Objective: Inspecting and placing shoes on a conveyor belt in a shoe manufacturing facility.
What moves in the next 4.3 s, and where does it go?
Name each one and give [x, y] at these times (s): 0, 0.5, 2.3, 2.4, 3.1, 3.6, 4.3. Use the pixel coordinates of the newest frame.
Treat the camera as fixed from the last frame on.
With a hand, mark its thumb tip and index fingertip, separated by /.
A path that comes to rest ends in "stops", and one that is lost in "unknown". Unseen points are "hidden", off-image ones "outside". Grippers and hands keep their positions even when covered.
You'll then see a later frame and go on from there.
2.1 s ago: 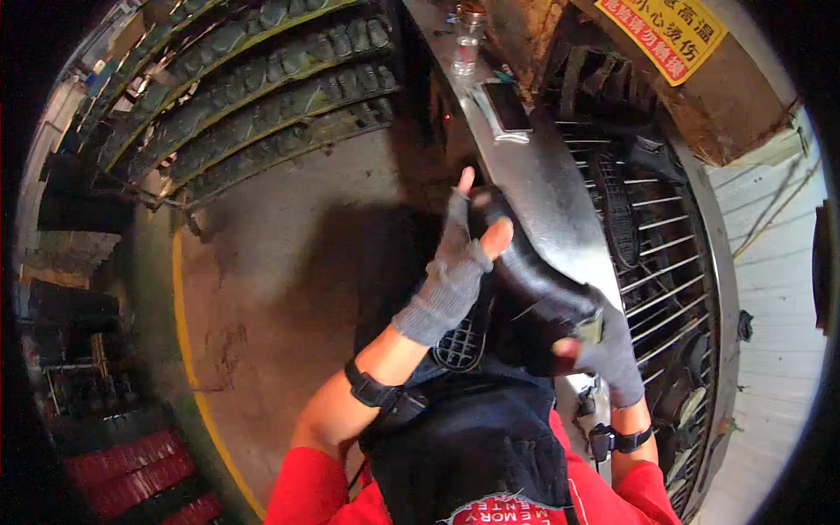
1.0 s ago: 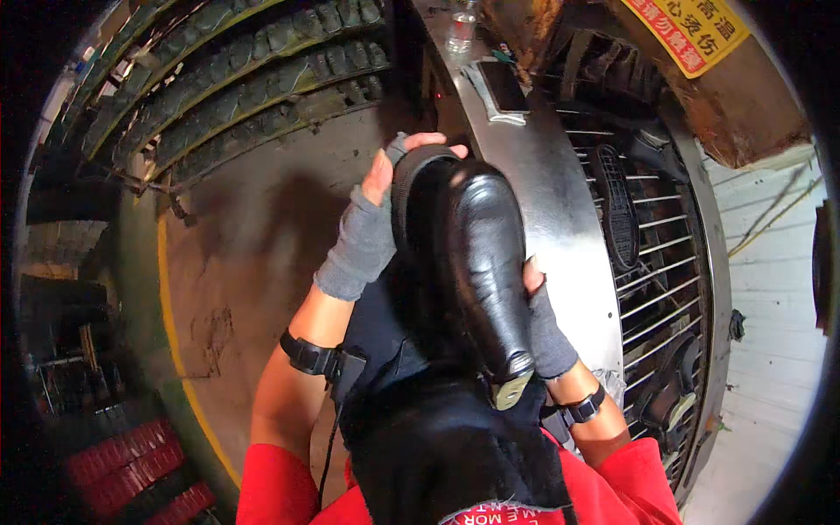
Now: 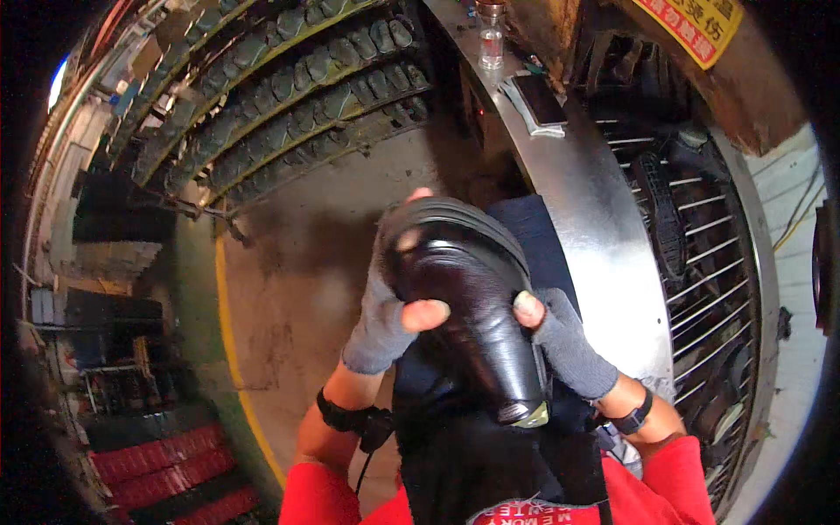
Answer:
black leather shoe upper on last: [472, 312] [467, 354] [511, 306] [508, 308] [500, 267] [499, 241] [557, 281]
black rubber sole: [462, 226] [464, 272] [501, 284] [498, 284] [525, 374] [515, 307] [534, 362]
left hand: [451, 328]/[418, 197] [390, 322]/[446, 240] [478, 358]/[505, 338] [475, 358]/[501, 339] [494, 397]/[503, 346] [491, 259]/[477, 222] [559, 346]/[563, 233]
right hand: [514, 299]/[498, 329] [524, 332]/[517, 293] [529, 261]/[532, 224] [528, 260]/[529, 225] [554, 378]/[544, 328] [511, 251]/[513, 224] [607, 250]/[571, 240]

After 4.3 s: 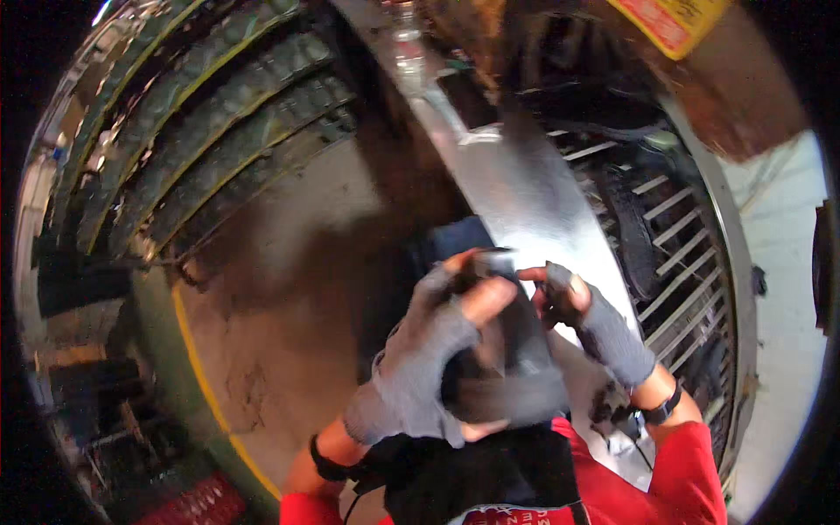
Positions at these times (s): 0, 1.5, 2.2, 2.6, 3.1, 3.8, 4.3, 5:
black leather shoe upper on last: [505, 328] hidden hidden hidden hidden [685, 424] stops
black leather shoe upper on last: [646, 157] hidden [639, 159] [672, 196] [672, 244] [538, 344] [512, 356] [444, 374]
black rubber sole: [630, 234] [462, 287] [444, 313] [450, 314] [461, 314] [460, 379] [450, 301] [395, 276]
left hand: [512, 409]/[503, 296] [459, 306]/[462, 289] [444, 325]/[442, 304] [451, 324]/[449, 306] [452, 323]/[451, 304] [475, 272]/[457, 213] [427, 237]/[448, 214] [330, 261]/[403, 213]
right hand: [557, 288]/[517, 274] [549, 253]/[539, 206] [628, 168]/[636, 140] [678, 213]/[672, 190] [680, 252]/[686, 244] [604, 352]/[579, 315] [549, 329]/[510, 344] [509, 339]/[458, 341]

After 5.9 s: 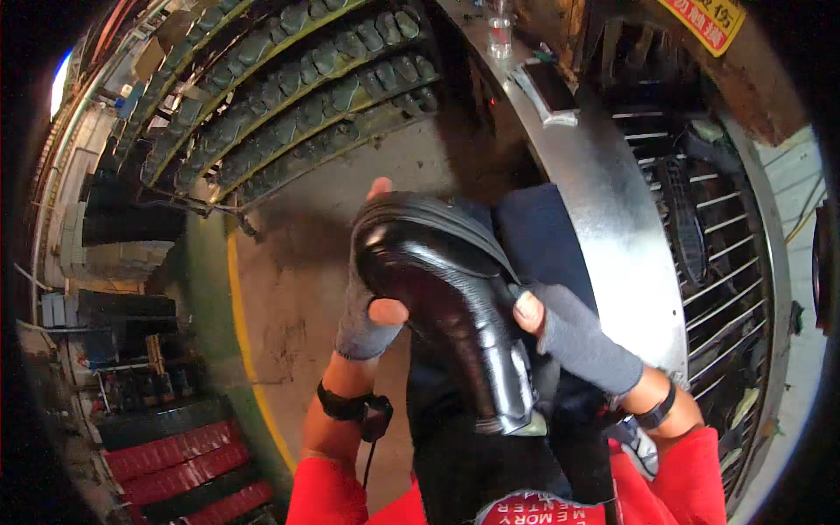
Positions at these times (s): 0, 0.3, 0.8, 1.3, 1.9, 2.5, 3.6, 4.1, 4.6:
black leather shoe upper on last: [453, 315] [465, 343] [569, 332] [637, 323] [548, 334] [554, 303] [491, 207] [492, 165] [515, 180]
black rubber sole: [446, 220] [462, 259] [557, 226] [575, 237] [533, 278] [561, 234] [511, 278] [500, 196] [517, 245]
left hand: [396, 317]/[392, 194] [381, 327]/[438, 229] [536, 313]/[541, 209] [605, 307]/[556, 195] [574, 344]/[514, 250] [550, 329]/[524, 232] [502, 332]/[501, 276] [503, 238]/[491, 200] [515, 300]/[506, 200]
right hand: [507, 302]/[517, 331] [523, 304]/[525, 277] [623, 264]/[639, 156] [626, 332]/[623, 221] [648, 329]/[617, 296] [623, 340]/[598, 273] [541, 322]/[545, 279] [526, 237]/[526, 197] [560, 256]/[532, 220]

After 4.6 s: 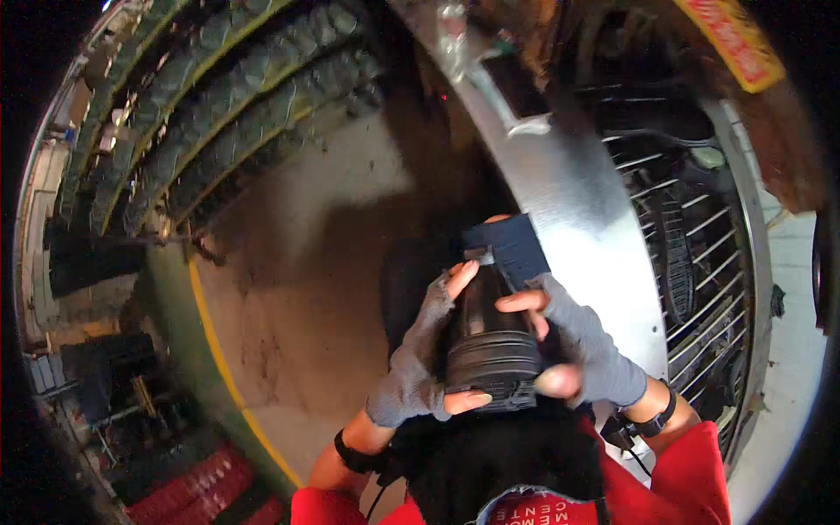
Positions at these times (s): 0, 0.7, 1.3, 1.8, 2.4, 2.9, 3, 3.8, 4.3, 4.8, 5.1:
black leather shoe upper on last: [491, 304] [723, 367] [715, 390] stops
black rubber sole: [493, 370] [716, 354] [686, 441] stops
black leather shoe upper on last: [702, 168] [702, 168] [702, 168] [702, 168] [698, 180] [708, 279] [708, 272] [544, 375] [573, 340] [625, 333] [638, 333]
black rubber sole: [672, 256] [672, 256] [641, 233] [497, 330] [499, 330] [495, 329] [501, 327] [493, 411] [485, 333] [509, 320] [480, 334]
left hand: [493, 409]/[475, 276] [441, 359]/[448, 340] [445, 325]/[457, 302] [494, 336]/[497, 316] [497, 339]/[497, 316] [497, 335]/[502, 315] [496, 329]/[499, 309] [518, 318]/[518, 237] [493, 246]/[483, 227] [511, 235]/[508, 224] [426, 255]/[484, 232]
right hand: [539, 346]/[506, 294] [715, 367]/[730, 364] [640, 276]/[668, 220] [662, 191]/[674, 185] [697, 199]/[699, 158] [705, 304]/[709, 278] [717, 284]/[727, 270] [625, 408]/[589, 322] [620, 339]/[577, 326] [670, 329]/[592, 322] [679, 315]/[604, 320]

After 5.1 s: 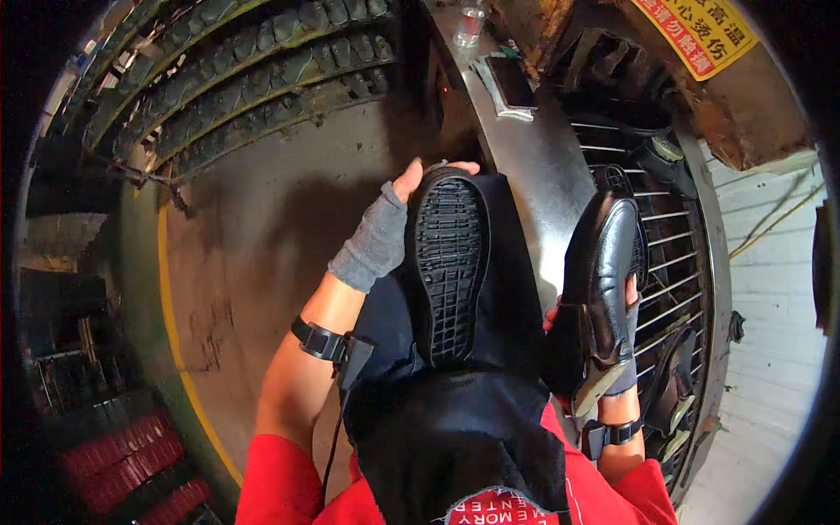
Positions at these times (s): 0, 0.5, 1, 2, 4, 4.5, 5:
black leather shoe upper on last: [598, 291] [518, 270] [562, 277] [541, 273] [545, 302] [576, 312] [551, 308]
black rubber sole: [448, 266] [441, 240] [461, 246] [448, 210] [480, 212] [522, 223] [492, 251]
left hand: [418, 161]/[467, 165] [412, 142]/[465, 149] [393, 125]/[464, 125] [384, 106]/[453, 97] [462, 277]/[479, 197] [555, 293]/[507, 180] [508, 313]/[464, 231]
right hand: [638, 276]/[566, 280] [569, 256]/[502, 262] [612, 262]/[527, 258] [598, 256]/[510, 262] [569, 276]/[563, 209] [612, 311]/[589, 190] [594, 325]/[555, 297]

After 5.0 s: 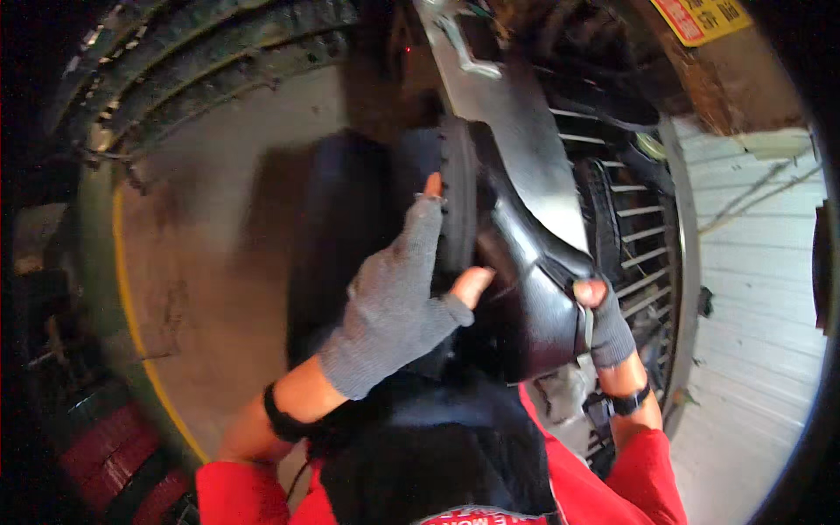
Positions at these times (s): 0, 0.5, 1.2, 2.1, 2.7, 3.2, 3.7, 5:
black leather shoe upper on last: [528, 269] [532, 229] [423, 162] [415, 146] [569, 268] [660, 334] hidden hidden
black rubber sole: [455, 210] [472, 215] [420, 236] [420, 178] [516, 210] [642, 334] hidden hidden
black rubber sole: [600, 220] [600, 220] [600, 220] [600, 220] [600, 220] [600, 220] [612, 224] [405, 238]
black leather shoe upper on last: [647, 157] [647, 157] [647, 157] [647, 157] [647, 157] [647, 157] [647, 157] [631, 182]
left hand: [475, 276]/[423, 182] [466, 294]/[471, 194] [420, 245]/[405, 175] [416, 193]/[397, 149] [533, 368]/[613, 309] [632, 500]/[631, 465] [581, 258]/[575, 238] [398, 236]/[396, 231]
right hand: [573, 290]/[526, 260] [543, 260]/[501, 212] [460, 218]/[456, 184] [439, 179]/[432, 156] [593, 214]/[522, 235] [657, 345]/[662, 342] [603, 245]/[633, 220] [658, 173]/[638, 189]

